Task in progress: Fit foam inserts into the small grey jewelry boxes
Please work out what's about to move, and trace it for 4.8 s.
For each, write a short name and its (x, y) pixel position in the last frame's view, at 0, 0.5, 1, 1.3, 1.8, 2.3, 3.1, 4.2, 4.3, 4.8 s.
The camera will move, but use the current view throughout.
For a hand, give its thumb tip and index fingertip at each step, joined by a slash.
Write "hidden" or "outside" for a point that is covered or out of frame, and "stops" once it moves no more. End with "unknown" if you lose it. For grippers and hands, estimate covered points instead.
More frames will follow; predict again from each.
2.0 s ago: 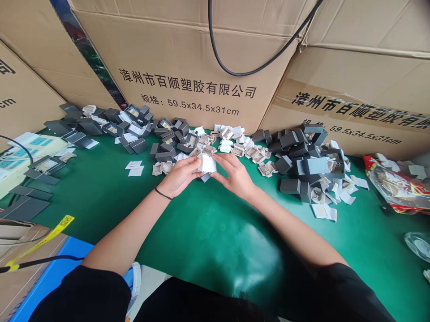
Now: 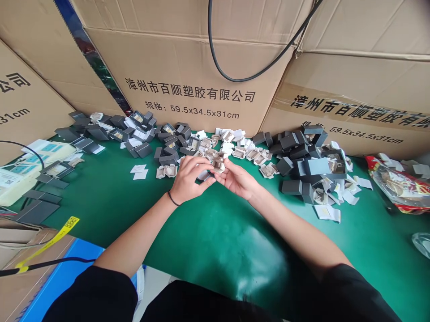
white foam insert: (218, 164) (216, 166) (225, 163) (217, 169) (221, 170) (218, 176) (215, 181) stops
left hand: (215, 179)/(213, 171) (212, 176)/(211, 176) (197, 163)/(194, 141) (194, 178)/(201, 156) (210, 186)/(216, 165) (211, 184)/(215, 163) (212, 185)/(216, 162) (211, 181)/(215, 160) stops
right hand: (224, 157)/(218, 162) (220, 163)/(214, 168) (227, 160)/(223, 159) (215, 178)/(216, 166) (220, 177)/(221, 167) (215, 185)/(216, 173) (218, 187)/(214, 176) (213, 185)/(212, 177) stops

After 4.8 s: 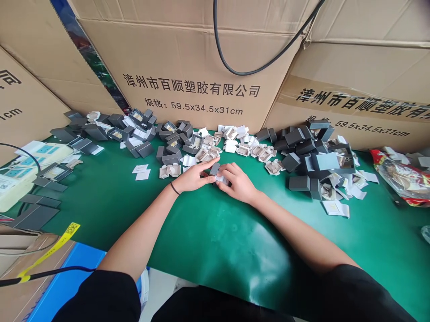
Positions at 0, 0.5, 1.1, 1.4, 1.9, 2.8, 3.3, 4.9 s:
small grey jewelry box: (217, 172) (216, 172) (215, 171) (218, 173) (218, 172) (222, 183) (221, 183) (221, 163)
white foam insert: (220, 178) (219, 179) (219, 178) (222, 177) (223, 175) (220, 181) (219, 182) (221, 165)
left hand: (217, 178)/(220, 158) (217, 179)/(220, 158) (217, 178)/(219, 157) (218, 180)/(220, 158) (216, 177)/(219, 154) (213, 187)/(217, 181) (210, 189)/(215, 186) (213, 167)/(215, 167)
right hand: (218, 183)/(217, 178) (220, 184)/(219, 182) (218, 183)/(217, 179) (218, 179)/(218, 171) (219, 182)/(225, 168) (222, 184)/(222, 178) (221, 186)/(221, 179) (219, 170)/(220, 162)

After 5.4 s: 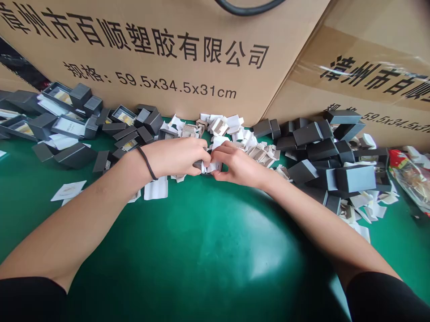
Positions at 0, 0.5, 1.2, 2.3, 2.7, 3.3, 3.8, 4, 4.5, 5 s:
small grey jewelry box: (207, 166) (201, 166) (200, 168) (212, 193) (372, 151) (391, 152) hidden hidden hidden hidden
small grey jewelry box: (165, 144) (165, 144) (165, 144) (165, 144) (165, 144) (165, 144) (165, 144) (199, 154) (184, 192) (117, 166)
right hand: (216, 172)/(211, 170) (212, 175)/(210, 171) (207, 190)/(202, 178) (213, 206)/(210, 187) (353, 160)/(341, 142) (408, 140)/(374, 150) (218, 170)/(219, 179) (203, 181)/(204, 165) (190, 194)/(188, 172) (171, 195)/(165, 192)

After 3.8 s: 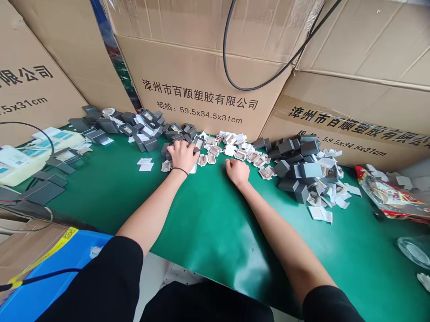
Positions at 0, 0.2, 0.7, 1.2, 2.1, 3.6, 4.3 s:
small grey jewelry box: (198, 143) (218, 149) (206, 169) (175, 150) (220, 169) (218, 173) (217, 172)
white foam insert: hidden hidden hidden (206, 162) (223, 165) (216, 176) (215, 171)
left hand: (198, 153)/(195, 149) (212, 164)/(211, 159) (207, 158)/(212, 156) (165, 139)/(173, 136) (214, 165)/(219, 159) stops
right hand: (228, 160)/(228, 169) (220, 161)/(221, 155) (212, 166)/(211, 157) (199, 171)/(194, 171) (229, 167)/(226, 168) (221, 178)/(214, 178) (215, 175)/(214, 169)

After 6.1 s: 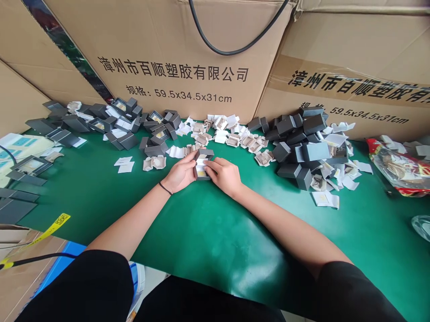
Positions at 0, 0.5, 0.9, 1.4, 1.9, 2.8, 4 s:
small grey jewelry box: (204, 165) (204, 166) (204, 166) (203, 166) (202, 166) (202, 165) (194, 152)
white foam insert: (202, 165) (201, 165) (201, 165) (201, 165) (200, 165) (200, 164) (194, 152)
left hand: (198, 161)/(204, 147) (199, 160)/(204, 147) (199, 160)/(205, 147) (199, 159)/(205, 147) (197, 160)/(202, 147) (197, 159)/(202, 148) (190, 144)/(196, 141)
right hand: (206, 167)/(204, 163) (206, 168)/(203, 160) (206, 169)/(203, 160) (204, 169)/(202, 159) (208, 169)/(203, 156) (213, 170)/(204, 159) (173, 249)/(132, 226)

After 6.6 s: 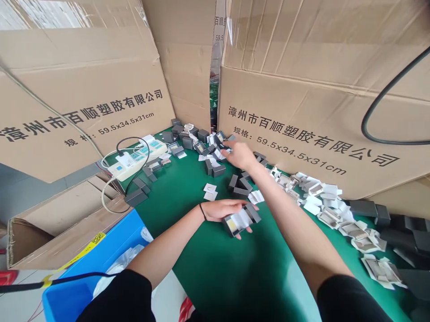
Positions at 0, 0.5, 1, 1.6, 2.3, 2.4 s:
small grey jewelry box: (241, 220) (255, 241) hidden hidden hidden hidden
white foam insert: (241, 219) (254, 240) hidden hidden hidden hidden
small grey jewelry box: hidden (229, 150) (298, 205) (311, 240) (306, 222) (318, 218)
left hand: (243, 206)/(258, 208) (265, 232)/(272, 230) (307, 217)/(301, 190) (303, 257)/(317, 230) (304, 235)/(312, 210) (313, 235)/(317, 209)
right hand: (224, 153)/(224, 148) (230, 153)/(227, 154) (293, 222)/(286, 217) (304, 239)/(303, 235) (302, 234)/(297, 226) (310, 232)/(308, 230)

